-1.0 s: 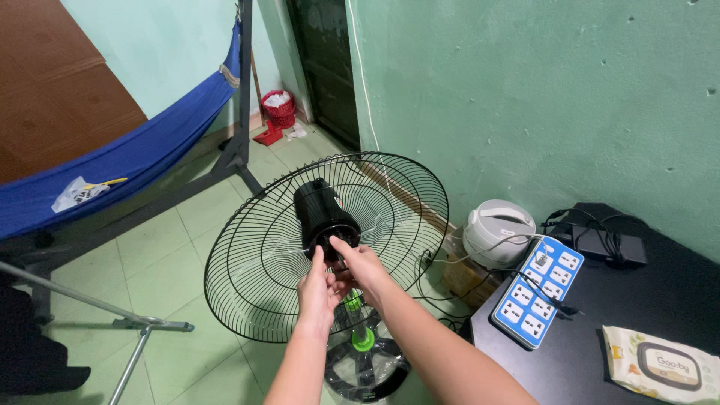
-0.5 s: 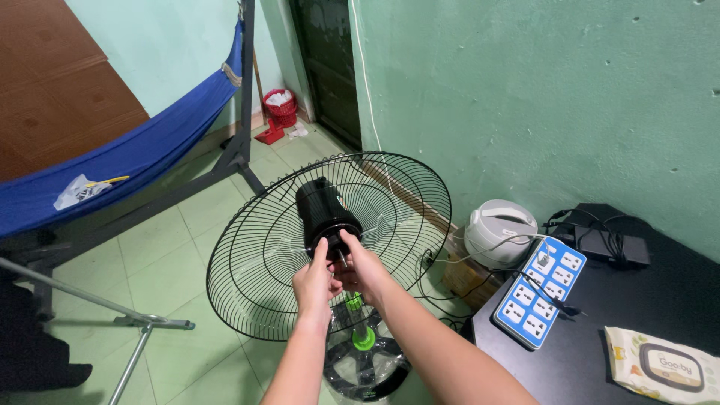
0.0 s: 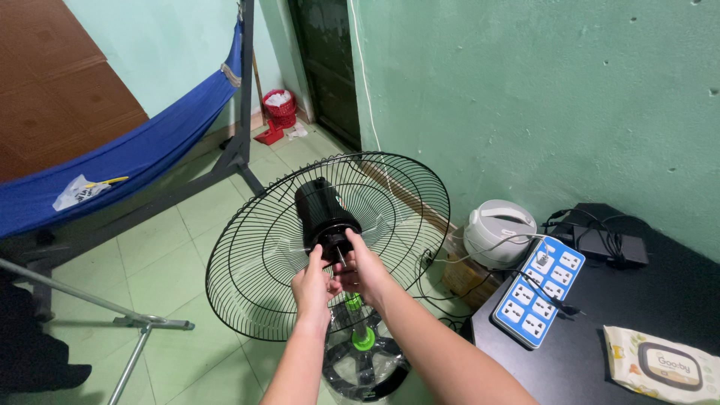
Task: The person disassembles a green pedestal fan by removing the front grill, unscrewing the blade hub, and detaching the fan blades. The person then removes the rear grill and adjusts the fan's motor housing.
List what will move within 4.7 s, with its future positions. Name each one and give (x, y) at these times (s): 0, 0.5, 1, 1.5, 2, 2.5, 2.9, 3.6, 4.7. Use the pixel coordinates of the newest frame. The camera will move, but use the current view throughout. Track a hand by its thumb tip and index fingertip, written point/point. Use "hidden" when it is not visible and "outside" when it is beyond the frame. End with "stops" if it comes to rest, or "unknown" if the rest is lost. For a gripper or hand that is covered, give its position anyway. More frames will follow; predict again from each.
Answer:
right hand: (350, 233)/(346, 259) (335, 233)/(343, 250) (346, 232)/(341, 259) (355, 229)/(340, 256) (341, 233)/(340, 260) (350, 231)/(342, 259) (337, 234)/(343, 255) (341, 235)/(340, 262) (333, 237)/(350, 250)

